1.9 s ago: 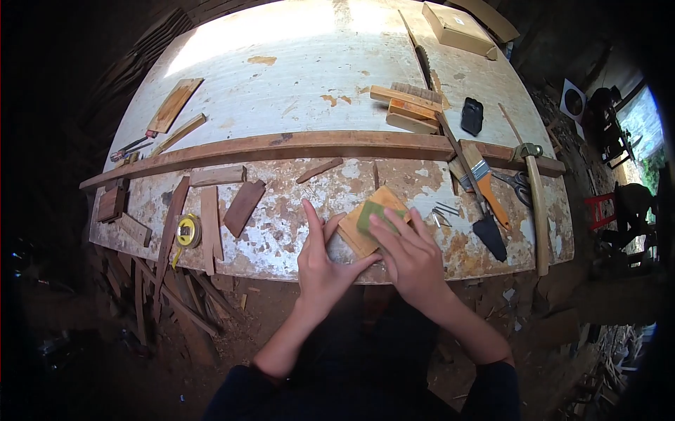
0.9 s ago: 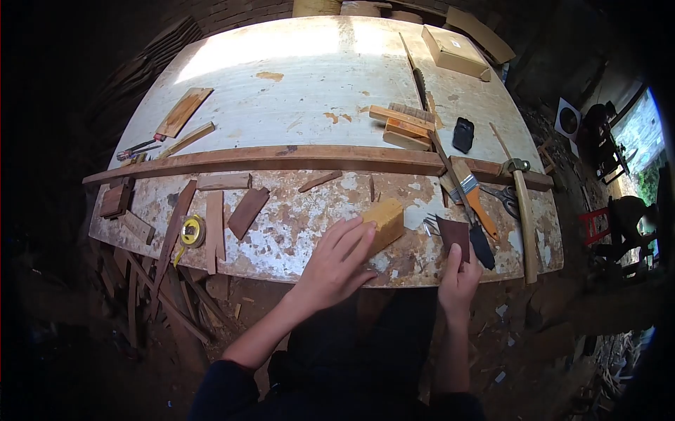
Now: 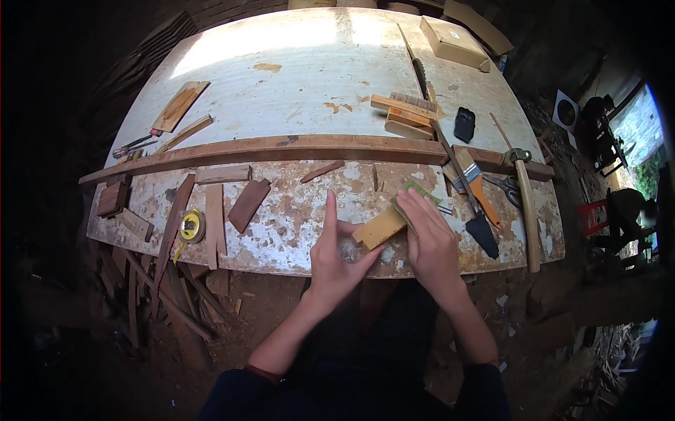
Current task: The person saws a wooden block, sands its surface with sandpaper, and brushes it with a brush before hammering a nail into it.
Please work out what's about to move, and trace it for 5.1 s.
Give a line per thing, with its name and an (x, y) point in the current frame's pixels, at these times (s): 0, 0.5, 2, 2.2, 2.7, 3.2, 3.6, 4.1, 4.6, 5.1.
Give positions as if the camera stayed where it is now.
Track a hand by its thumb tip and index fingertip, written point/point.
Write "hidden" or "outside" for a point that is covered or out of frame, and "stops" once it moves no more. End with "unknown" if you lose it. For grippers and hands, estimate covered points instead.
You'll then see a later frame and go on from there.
light wooden block: (381, 227) (381, 226) (391, 218) (392, 219) (392, 219) (382, 227) (392, 223) (399, 226) (392, 230) (382, 226)
green-backed sandpaper piece: (418, 202) (409, 208) (373, 241) (371, 240) (385, 230) (414, 205) (442, 225) (438, 218) (438, 217) (372, 247)
left hand: (372, 245)/(324, 190) (373, 248)/(319, 192) (374, 248)/(312, 197) (374, 246)/(312, 197) (376, 248)/(317, 197) (375, 246)/(317, 195) (379, 248)/(375, 212) (371, 242)/(387, 221) (382, 258)/(362, 246) (374, 257)/(344, 194)
right hand: (404, 232)/(395, 204) (403, 236)/(392, 208) (375, 261)/(361, 241) (385, 253)/(373, 231) (383, 249)/(374, 230) (393, 236)/(389, 214) (439, 232)/(441, 213) (428, 235)/(434, 214) (426, 236)/(432, 214) (370, 272)/(359, 248)

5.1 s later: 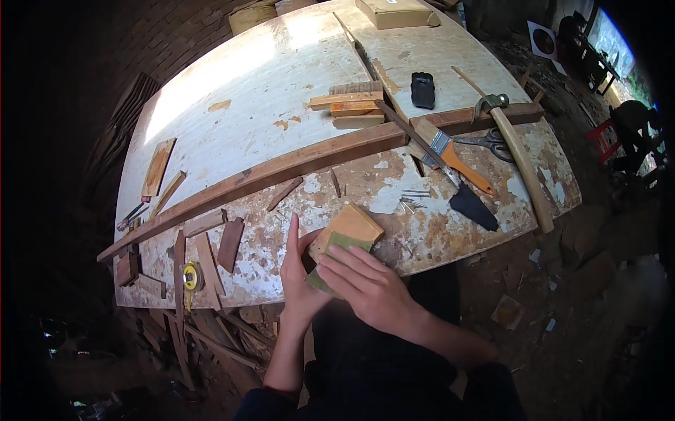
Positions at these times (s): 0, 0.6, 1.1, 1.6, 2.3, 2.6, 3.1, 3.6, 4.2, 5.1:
light wooden block: (347, 235) (334, 245) (334, 244) (335, 241) (336, 233) (340, 229) (338, 225) (336, 226) (329, 232) (325, 239)
green-backed sandpaper piece: (337, 261) (352, 213) (359, 213) (357, 229) (359, 221) (327, 247) (320, 237) (324, 245) (362, 215) (335, 211)
left hand: (350, 268)/(297, 216) (350, 266)/(261, 231) (352, 266)/(265, 231) (352, 264)/(266, 230) (350, 257)/(267, 224) (347, 259)/(263, 228) (348, 258)/(263, 226) (347, 256)/(261, 226) (349, 256)/(261, 229) (344, 265)/(265, 223)
right hand: (343, 286)/(323, 267) (349, 241)/(332, 216) (354, 240)/(343, 216) (352, 255)/(339, 235) (354, 244)/(345, 221) (338, 264)/(324, 240) (327, 261)/(306, 242) (335, 272)/(312, 250) (365, 245)/(343, 225) (345, 232)/(321, 214)

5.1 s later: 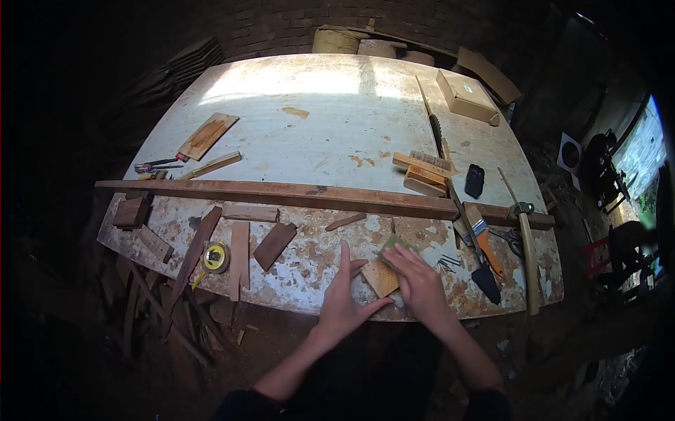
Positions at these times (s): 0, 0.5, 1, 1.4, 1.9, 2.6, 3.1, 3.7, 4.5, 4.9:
light wooden block: (384, 272) (390, 269) (391, 266) (392, 266) (396, 263) (399, 261) (396, 264) (398, 263) (398, 265) (405, 269)
green-backed sandpaper piece: (398, 253) (411, 242) (417, 255) (402, 282) (384, 264) (382, 277) (451, 251) (439, 261) (444, 255) (447, 252)
left hand: (386, 299)/(339, 240) (389, 300)/(330, 241) (389, 299)/(332, 241) (387, 297)/(329, 240) (387, 296)/(331, 240) (389, 298)/(333, 241) (390, 296)/(340, 241) (382, 289)/(365, 248) (387, 294)/(370, 256) (390, 299)/(381, 260)
right hand: (397, 272)/(387, 251) (404, 263)/(398, 243) (406, 278)/(399, 260) (403, 300)/(392, 282) (388, 281)/(380, 264) (393, 291)/(385, 269) (449, 260)/(448, 247) (437, 275)/(442, 257) (445, 271)/(445, 260) (447, 269)/(447, 257)

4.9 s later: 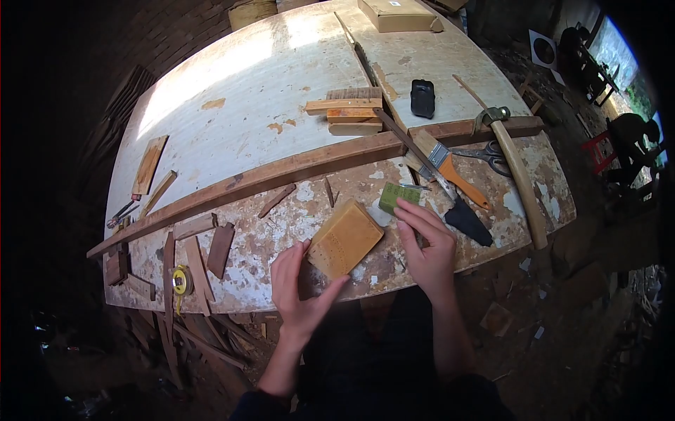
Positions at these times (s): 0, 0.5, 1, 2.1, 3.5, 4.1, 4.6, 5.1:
light wooden block: (345, 240) (352, 241) (356, 254) (327, 240) (297, 162) (294, 159) stops
orange-handled paintbrush: (445, 164) (445, 164) (445, 164) (494, 143) (273, 124) (260, 96) (276, 90) (273, 95)
left hand: (342, 276)/(304, 242) (342, 270)/(321, 241) (348, 274)/(334, 242) (329, 263)/(308, 232) (302, 182)/(243, 148) (304, 184)/(239, 150) (302, 188)/(270, 153) (297, 186)/(269, 155)
right hand: (402, 224)/(398, 208) (426, 226)/(432, 204) (468, 228)/(475, 214) (507, 135)/(514, 133) (258, 109)/(262, 105) (255, 106)/(263, 95) (267, 99)/(273, 89) (260, 105)/(271, 96)

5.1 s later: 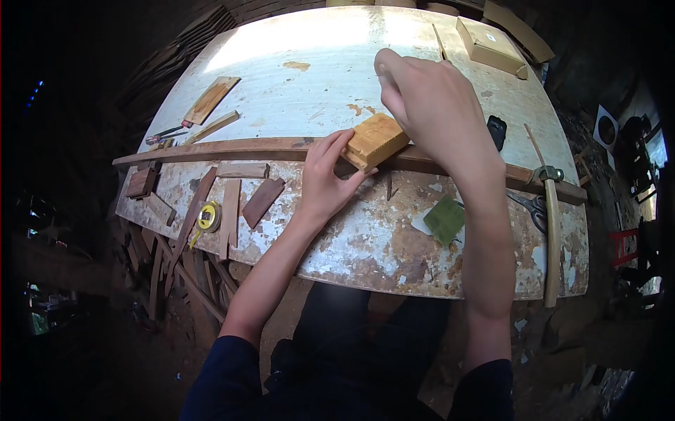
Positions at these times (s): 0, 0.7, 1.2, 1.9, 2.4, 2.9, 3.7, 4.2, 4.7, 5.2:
light wooden block: (376, 141) (367, 139) (365, 140) (347, 142) (345, 139) (343, 143) (352, 145) stops
orange-handled paintbrush: (384, 79) (375, 80) (368, 93) (356, 102) (351, 111) (336, 122) (341, 113) (340, 117) (339, 123) (355, 114)
left hand: (365, 169)/(351, 131) (361, 157)/(340, 142) (361, 157)/(341, 140) (340, 145)/(327, 136) (354, 155)/(320, 121) (358, 158)/(307, 116) (366, 164)/(311, 114) (366, 164)/(310, 115) (367, 163)/(318, 114) (368, 164)/(320, 116)
right hand: (380, 82)/(388, 79) (360, 87)/(364, 81) (364, 91)/(366, 87) (351, 109)/(352, 107) (350, 110)/(353, 109) (332, 116)/(328, 111) (336, 111)/(337, 107) (344, 104)/(345, 103) (345, 106)/(344, 106) (349, 110)/(345, 107)

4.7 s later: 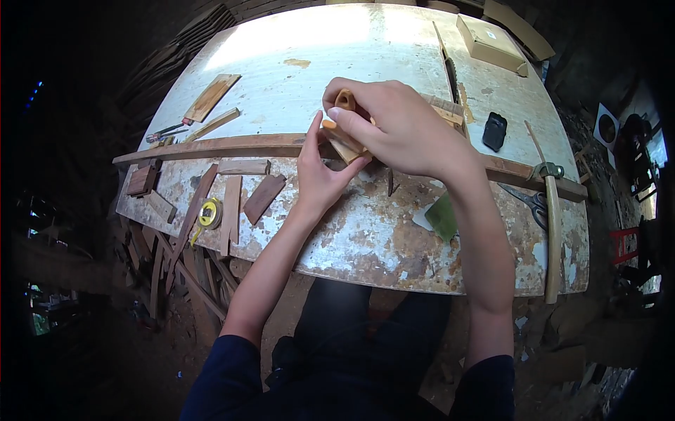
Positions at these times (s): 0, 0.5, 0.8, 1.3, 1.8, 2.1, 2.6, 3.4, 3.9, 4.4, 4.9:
orange-handled paintbrush: (341, 118) (356, 109) (359, 120) (365, 102) (348, 115) (354, 105) (346, 113) (351, 104) (352, 116) (355, 112) (361, 109)
left hand: (368, 159)/(319, 110) (369, 160)/(321, 113) (366, 164)/(344, 124) (352, 149)/(333, 124) (353, 148)/(339, 141) (351, 148)/(338, 135) (353, 149)/(339, 138) (332, 139)/(327, 127) (366, 157)/(335, 139) stops
right hand: (347, 102)/(345, 101) (351, 105)/(347, 102) (358, 99)/(355, 97) (371, 82)/(369, 80) (350, 99)/(345, 94) (357, 93)/(354, 86) (348, 103)/(342, 99) (347, 95)/(347, 92) (347, 97)/(350, 95) (355, 96)/(353, 93) (357, 103)/(356, 100)

